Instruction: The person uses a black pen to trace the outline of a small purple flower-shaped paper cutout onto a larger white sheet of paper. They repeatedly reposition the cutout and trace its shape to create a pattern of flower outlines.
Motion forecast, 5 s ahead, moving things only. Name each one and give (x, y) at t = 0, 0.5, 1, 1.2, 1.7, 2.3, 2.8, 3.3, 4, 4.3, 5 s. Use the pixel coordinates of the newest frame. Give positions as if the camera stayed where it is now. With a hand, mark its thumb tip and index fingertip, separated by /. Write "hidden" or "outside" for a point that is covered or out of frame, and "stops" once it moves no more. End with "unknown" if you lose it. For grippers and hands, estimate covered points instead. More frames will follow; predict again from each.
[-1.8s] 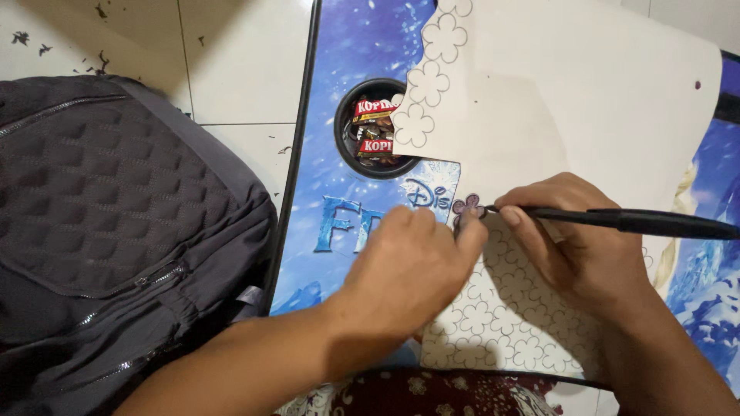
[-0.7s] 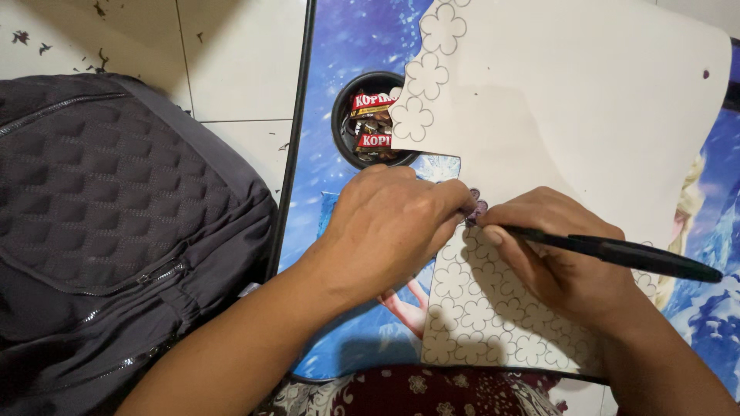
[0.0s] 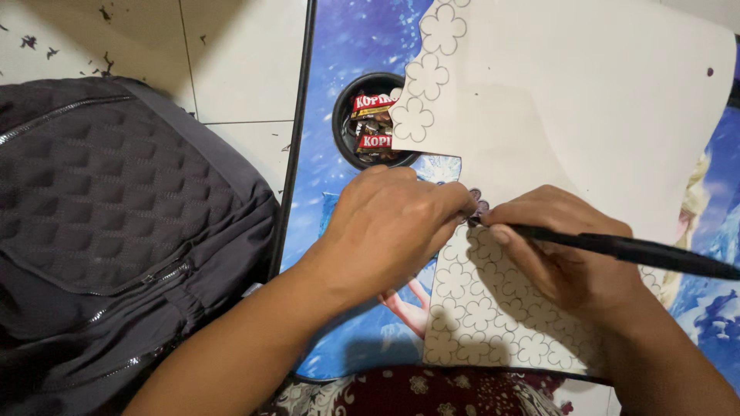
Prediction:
black pen: (607, 246) (553, 223) (562, 220) (563, 215) (561, 221) (561, 223) (559, 225) (655, 232) (639, 210) (638, 222) (648, 221)
small purple flower cutout: (473, 207) (506, 206) (517, 203) (513, 204) (519, 200) (520, 200) (523, 202) (514, 201) stops
left hand: (459, 215)/(468, 206) (501, 221)/(496, 201) (501, 208)/(504, 193) (510, 226)/(493, 201) (512, 216)/(491, 201) (511, 214)/(491, 202) (509, 217)/(520, 198) (481, 246)/(491, 228) (479, 251)/(483, 235) (477, 253)/(486, 231) (511, 256)/(502, 213)
right hand: (494, 228)/(494, 220) (532, 214)/(534, 189) (532, 215)/(544, 190) (533, 218)/(545, 192) (533, 214)/(545, 188) (531, 216)/(541, 189) (529, 215)/(539, 189) (561, 217)/(544, 203) (529, 213)/(516, 206) (523, 213)/(517, 206) (538, 199)/(535, 190)

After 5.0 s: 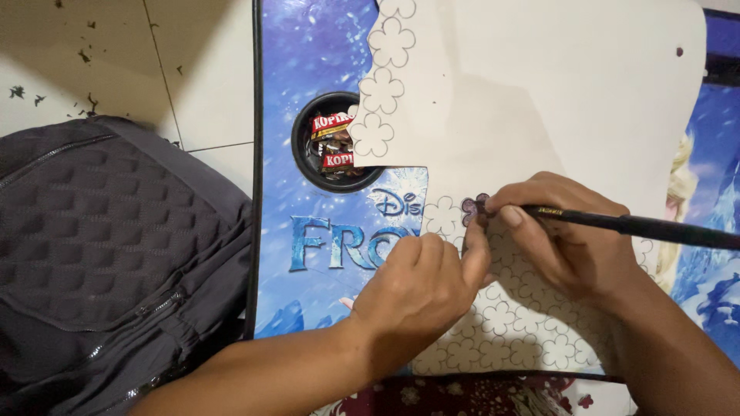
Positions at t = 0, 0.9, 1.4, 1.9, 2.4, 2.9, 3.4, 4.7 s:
black pen: (613, 224) (623, 243) (621, 247) (611, 259) (616, 267) (622, 265) (603, 235) (612, 226)
small purple flower cutout: (476, 209) (480, 211) (488, 213) (487, 214) (488, 215) (488, 214) (524, 228) (539, 214)
left hand: (480, 268)/(466, 225) (487, 271)/(476, 220) (469, 228)/(474, 220) (470, 234)/(478, 219) (470, 234)/(476, 218) (470, 236)/(479, 219) (511, 243)/(504, 228) (517, 250)/(533, 226)
right hand: (502, 208)/(498, 199) (516, 217)/(516, 210) (510, 227)/(508, 219) (504, 238)/(504, 231) (503, 244)/(497, 233) (512, 239)/(508, 232) (557, 208)/(552, 185) (573, 204)/(566, 183)

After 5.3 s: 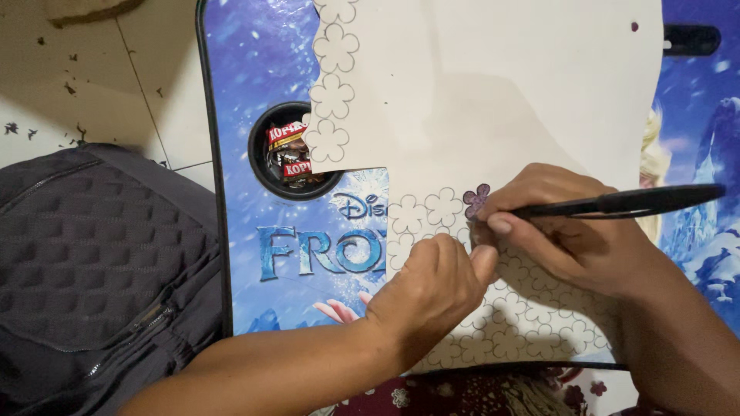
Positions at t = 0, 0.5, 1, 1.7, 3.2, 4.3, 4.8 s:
black pen: (601, 207) (603, 205) (606, 206) (609, 214) (591, 230) (639, 212) (636, 229)
small purple flower cutout: (478, 200) (475, 200) (474, 201) (478, 199) (482, 205) (488, 210) (543, 209)
left hand: (452, 255)/(449, 274) (451, 257)/(452, 238) (450, 253)/(460, 223) (485, 261)/(469, 214) (474, 220)/(466, 207) (480, 227)/(478, 203) (536, 227)/(525, 205)
right hand: (495, 223)/(489, 219) (493, 212)/(490, 208) (492, 202)/(492, 192) (502, 195)/(510, 190) (491, 228)/(494, 219) (567, 184)/(552, 184) (562, 202)/(567, 173)

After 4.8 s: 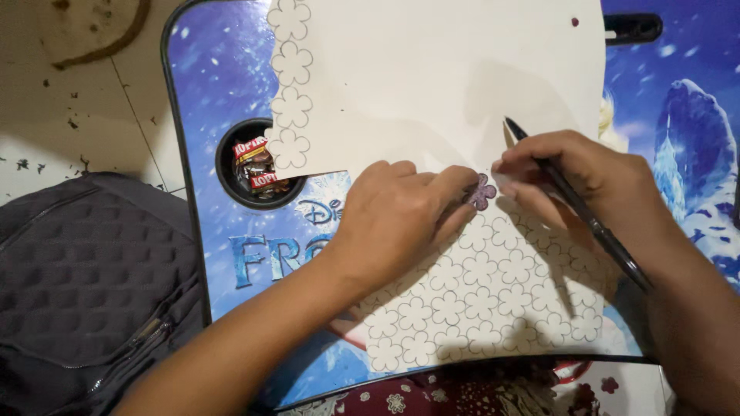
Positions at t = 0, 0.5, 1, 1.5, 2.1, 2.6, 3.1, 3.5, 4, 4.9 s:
black pen: (577, 205) (582, 200) (579, 200) (576, 198) (586, 182) (575, 191) (585, 185) (585, 183) (598, 179) (604, 186)
small purple flower cutout: (481, 192) (481, 186) (480, 188) (482, 187) (476, 187) (470, 188) (468, 187) (466, 188) (470, 187) (474, 189)
left hand: (476, 210)/(464, 189) (468, 213)/(467, 183) (474, 208)/(465, 184) (477, 202)/(463, 188) (449, 226)/(463, 202) (451, 239)/(444, 253) (452, 236)/(442, 241) (448, 236)/(448, 222) (471, 236)/(460, 201) (465, 207)/(463, 195)
right hand: (506, 185)/(508, 156) (501, 187)/(507, 159) (498, 188)/(504, 157) (497, 185)/(504, 156) (528, 172)/(513, 159) (479, 208)/(472, 206) (481, 194)/(479, 194) (481, 183)/(478, 181) (498, 171)/(495, 173) (504, 192)/(506, 194)

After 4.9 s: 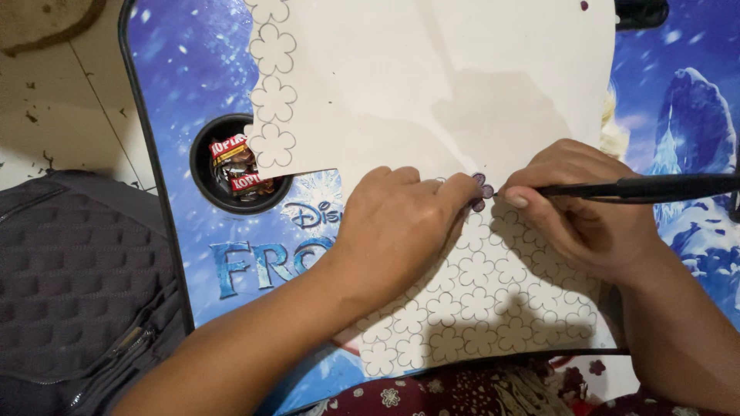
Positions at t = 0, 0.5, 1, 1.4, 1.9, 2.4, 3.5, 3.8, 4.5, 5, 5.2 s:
black pen: (619, 188) (612, 200) (604, 212) (606, 219) (606, 216) (639, 182) (623, 194) (622, 195) (668, 190) (630, 188) (644, 182)
small purple flower cutout: (479, 192) (477, 192) (479, 192) (479, 192) (478, 192) (497, 194) (524, 198) (522, 197) (519, 195) (512, 193) (511, 194)
left hand: (469, 210)/(467, 198) (468, 207)/(468, 194) (471, 204)/(468, 195) (468, 204)/(464, 196) (466, 205)/(466, 197) (486, 213)/(480, 185) (516, 218)/(488, 200) (514, 217)/(493, 199) (507, 248)/(492, 226) (510, 255)/(476, 252) (508, 254)/(495, 212)
right hand: (509, 193)/(512, 196) (499, 199)/(502, 199) (492, 214)/(494, 207) (488, 208)/(490, 203) (491, 207)/(493, 211) (552, 146)/(545, 134) (543, 196)/(543, 164) (540, 195)/(540, 166) (544, 210)/(534, 215) (519, 208)/(518, 207) (525, 198)/(526, 200)

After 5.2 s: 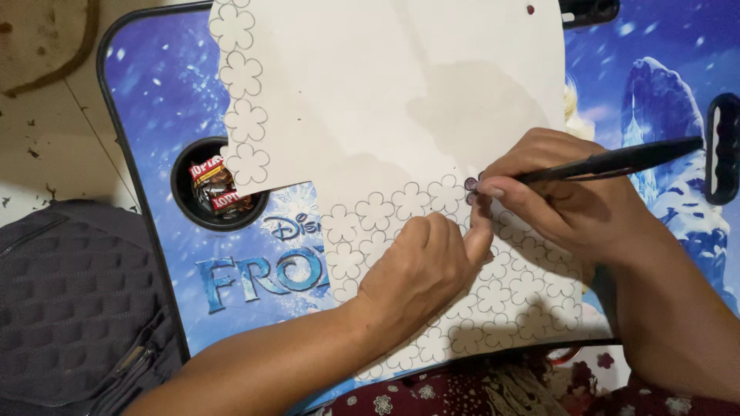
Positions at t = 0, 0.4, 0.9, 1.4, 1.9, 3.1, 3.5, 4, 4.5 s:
black pen: (592, 166) (601, 174) (613, 164) (599, 183) (598, 179) (585, 199) (595, 203) (602, 210) (630, 174)
left hand: (478, 245)/(461, 206) (463, 238)/(466, 202) (464, 233)/(471, 195) (472, 239)/(474, 199) (471, 217)/(474, 199) (475, 215)/(472, 199) (475, 218)/(476, 197) (471, 216)/(470, 198) (480, 213)/(481, 195)
right hand: (486, 190)/(489, 192) (483, 183)/(487, 183) (497, 173)/(500, 173) (492, 188)/(506, 182) (504, 192)/(513, 184) (489, 209)/(502, 210) (488, 206)/(500, 200) (483, 214)/(489, 209) (538, 173)/(530, 180)

